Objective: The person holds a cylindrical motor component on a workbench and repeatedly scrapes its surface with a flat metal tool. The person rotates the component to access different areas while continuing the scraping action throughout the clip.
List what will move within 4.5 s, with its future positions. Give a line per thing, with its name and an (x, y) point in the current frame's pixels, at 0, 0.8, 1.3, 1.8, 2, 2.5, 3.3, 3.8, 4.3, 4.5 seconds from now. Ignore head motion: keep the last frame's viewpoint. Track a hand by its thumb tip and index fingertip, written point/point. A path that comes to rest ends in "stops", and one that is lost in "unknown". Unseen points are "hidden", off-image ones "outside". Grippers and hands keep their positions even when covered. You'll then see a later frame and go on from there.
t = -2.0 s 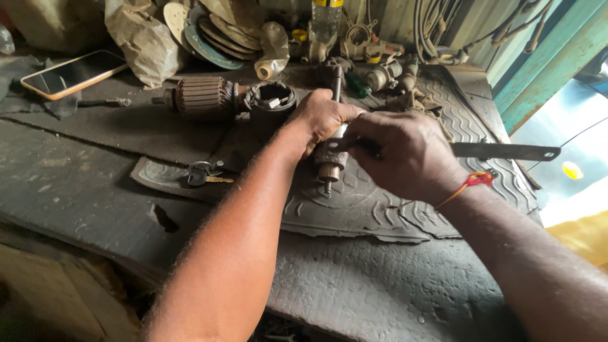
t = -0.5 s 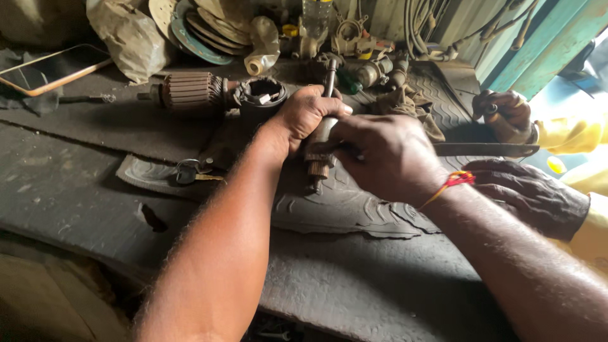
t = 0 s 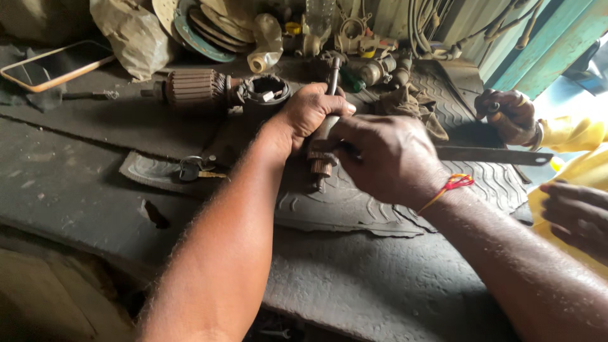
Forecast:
flat metal hacksaw blade: (433, 154) (447, 147) (436, 147) (440, 149) (425, 157) (429, 158) (428, 154) (424, 158) (422, 157) (429, 144)
right hand: (338, 152)/(335, 140) (341, 149)/(333, 139) (352, 138)/(348, 129) (353, 148)/(349, 140) (340, 148)/(332, 141) (341, 150)/(333, 140) (344, 152)/(339, 139) (349, 159)/(342, 141) (346, 158)/(338, 145) (353, 149)/(347, 137)

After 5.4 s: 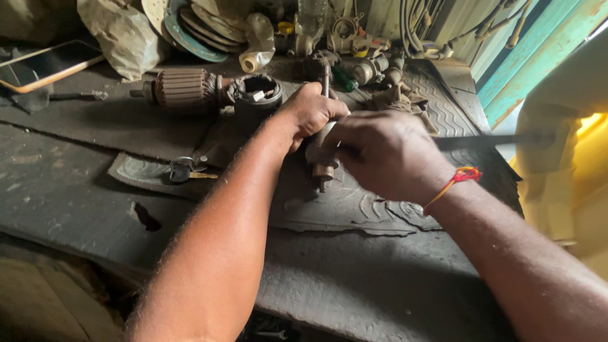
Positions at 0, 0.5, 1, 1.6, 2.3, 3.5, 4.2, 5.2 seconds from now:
small motor armature with silver core: (323, 141) (326, 140) (322, 136) (322, 134) (326, 137) (326, 139) (313, 130) (310, 142)
flat metal hacksaw blade: (437, 144) (441, 140) (439, 140) (423, 146) (433, 140) (401, 111) (385, 105) (386, 119)
left hand: (347, 111)/(340, 108) (355, 113)/(349, 111) (343, 108)/(339, 99) (347, 101)/(348, 100) (350, 102)/(346, 104) (347, 103)/(344, 104) (324, 96)/(324, 95) (325, 108)/(323, 105)
right hand: (342, 154)/(336, 147) (353, 140)/(345, 132) (354, 143)/(348, 135) (343, 153)/(336, 147) (349, 135)/(346, 127) (351, 115)/(348, 94) (355, 112)/(358, 91) (363, 130)/(350, 114)

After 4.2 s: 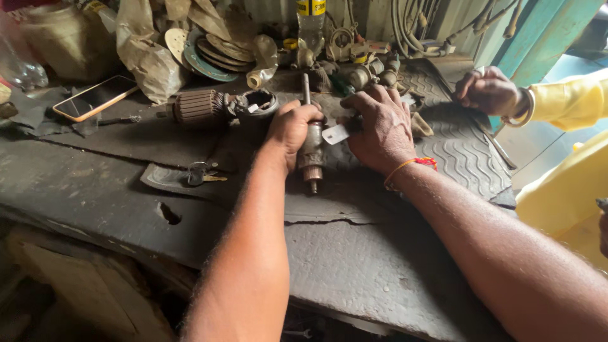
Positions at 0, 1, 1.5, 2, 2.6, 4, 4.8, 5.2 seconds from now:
flat metal hacksaw blade: (371, 117) (370, 130) (387, 133) (409, 130) (412, 129) (413, 144) (405, 148) (407, 151)
left hand: (317, 113)/(318, 112) (318, 123)/(317, 120) (320, 118)/(324, 113) (326, 127)/(322, 124) (326, 128)/(323, 125) (332, 117)/(328, 118) (331, 121)/(327, 117) (326, 108)/(322, 110)
right hand: (344, 125)/(345, 106) (350, 140)/(338, 128) (316, 180)/(307, 133) (319, 158)/(328, 149) (318, 159)/(329, 153) (327, 152)/(334, 143) (327, 171)/(328, 163) (329, 163)/(330, 151)

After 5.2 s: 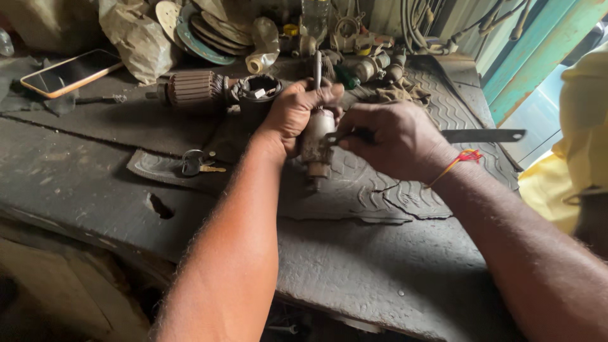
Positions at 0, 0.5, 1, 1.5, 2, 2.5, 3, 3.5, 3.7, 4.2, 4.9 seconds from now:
small motor armature with silver core: (318, 133) (321, 136) (321, 134) (319, 135) (319, 135) (320, 135) (318, 136) (328, 141) (326, 140) stops
flat metal hacksaw blade: (426, 137) (423, 140) (414, 137) (404, 139) (418, 136) (427, 138) (406, 137) (428, 130) (435, 131) (421, 138) (434, 132)
left hand: (336, 88)/(331, 91) (330, 88)/(333, 96) (338, 86)/(329, 98) (338, 92)/(328, 95) (338, 92)/(326, 99) (339, 95)/(331, 99) (339, 94)/(330, 97) (345, 120)/(334, 113) (346, 116)/(337, 111) (343, 110)/(333, 104) (343, 111)/(331, 103)
right hand: (340, 147)/(341, 134) (348, 140)/(346, 130) (338, 151)/(336, 140) (343, 153)/(339, 145) (342, 147)/(340, 140) (340, 151)/(335, 145) (336, 153)/(331, 145) (351, 135)/(350, 127) (368, 136)/(356, 127) (350, 144)/(344, 135) (347, 143)/(341, 137)

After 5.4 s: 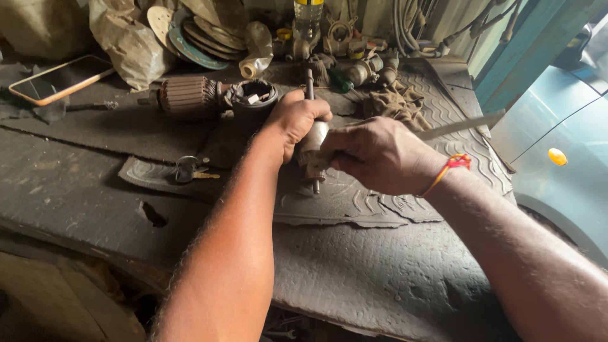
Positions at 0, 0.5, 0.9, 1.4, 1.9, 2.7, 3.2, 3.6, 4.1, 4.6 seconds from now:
flat metal hacksaw blade: (413, 138) (414, 143) (415, 139) (418, 135) (416, 137) (423, 135) (422, 137) (430, 137) (431, 131) (435, 134)
right hand: (333, 160)/(325, 157) (336, 151)/(330, 145) (338, 149)/(332, 143) (346, 143)/(341, 136) (335, 148)/(326, 143) (336, 151)/(330, 145) (334, 152)/(326, 149) (347, 144)/(340, 136) (335, 152)/(326, 146) (345, 138)/(338, 129)

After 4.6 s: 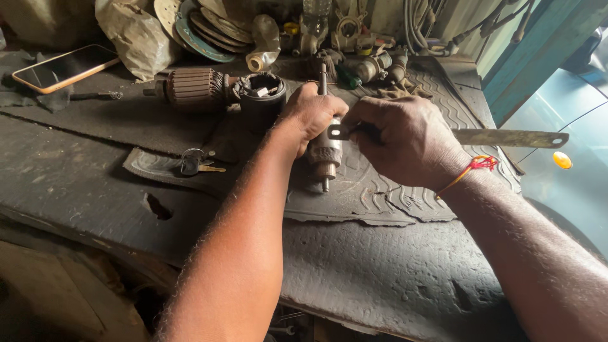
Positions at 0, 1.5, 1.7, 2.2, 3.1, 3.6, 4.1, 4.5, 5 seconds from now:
flat metal hacksaw blade: (448, 136) (451, 133) (463, 129) (452, 138) (435, 140) (431, 141) (436, 129) (427, 139) (422, 137)
left hand: (342, 112)/(332, 102) (347, 113)/(335, 103) (347, 115)/(335, 105) (344, 114)/(335, 107) (343, 113)/(335, 105) (341, 109)/(334, 103) (327, 75)/(331, 94) (319, 62)/(326, 92) (317, 59)/(323, 91)
right hand: (356, 136)/(349, 127) (349, 147)/(352, 139) (348, 142)/(354, 137) (355, 142)/(358, 132) (357, 143)/(355, 131) (349, 151)/(345, 142) (372, 121)/(361, 109) (350, 157)/(349, 140) (345, 162)/(337, 141)

